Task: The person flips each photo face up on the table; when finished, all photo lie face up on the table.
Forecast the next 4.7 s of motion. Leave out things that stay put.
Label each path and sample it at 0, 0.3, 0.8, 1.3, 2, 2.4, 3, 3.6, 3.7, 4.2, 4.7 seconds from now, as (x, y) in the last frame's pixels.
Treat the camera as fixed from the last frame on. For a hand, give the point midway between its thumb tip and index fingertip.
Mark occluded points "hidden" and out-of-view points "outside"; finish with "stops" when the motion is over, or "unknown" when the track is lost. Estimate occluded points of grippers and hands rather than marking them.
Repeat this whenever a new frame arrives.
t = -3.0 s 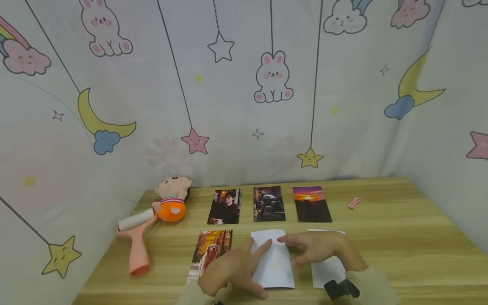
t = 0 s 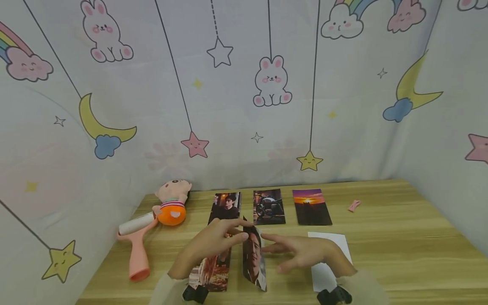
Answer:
portrait photo of a man in a light shirt: (254, 256) (254, 257) (267, 256) stops
left hand: (248, 229) (242, 233) (249, 246) (248, 256) (256, 253) (289, 268) (325, 281) (327, 279) (326, 279) (327, 277) (324, 273)
right hand: (262, 249) (264, 253) (274, 252) (275, 249) (292, 242) (313, 233) (334, 240) (336, 244) (337, 243) (333, 243) (336, 240)

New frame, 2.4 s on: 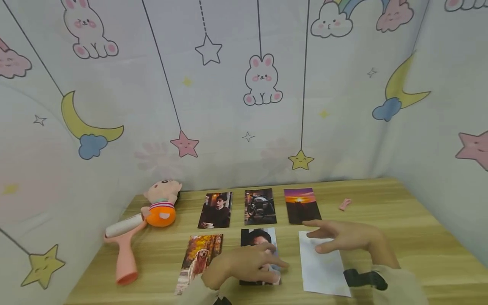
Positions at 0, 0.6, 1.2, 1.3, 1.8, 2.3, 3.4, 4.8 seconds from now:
dark photo with an orange glow: (323, 262) (323, 262) (320, 263) (320, 263) (319, 260) (320, 261) (320, 251) (302, 257)
left hand: (279, 269) (315, 280) (317, 278) (317, 278) (317, 276) (314, 273) (313, 262) (294, 245)
right hand: (303, 233) (324, 240) (326, 243) (327, 243) (323, 243) (326, 239) (317, 216) (295, 225)

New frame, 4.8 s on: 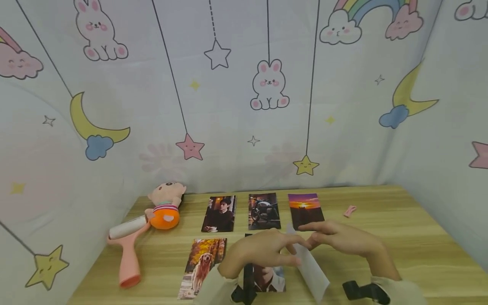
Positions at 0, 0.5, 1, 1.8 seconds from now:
dark photo with an orange glow: (308, 264) (299, 269) (310, 268) (317, 265)
left hand: (300, 252) (290, 255) (291, 260) (298, 265)
right hand: (300, 231) (292, 242) (301, 247) (308, 242)

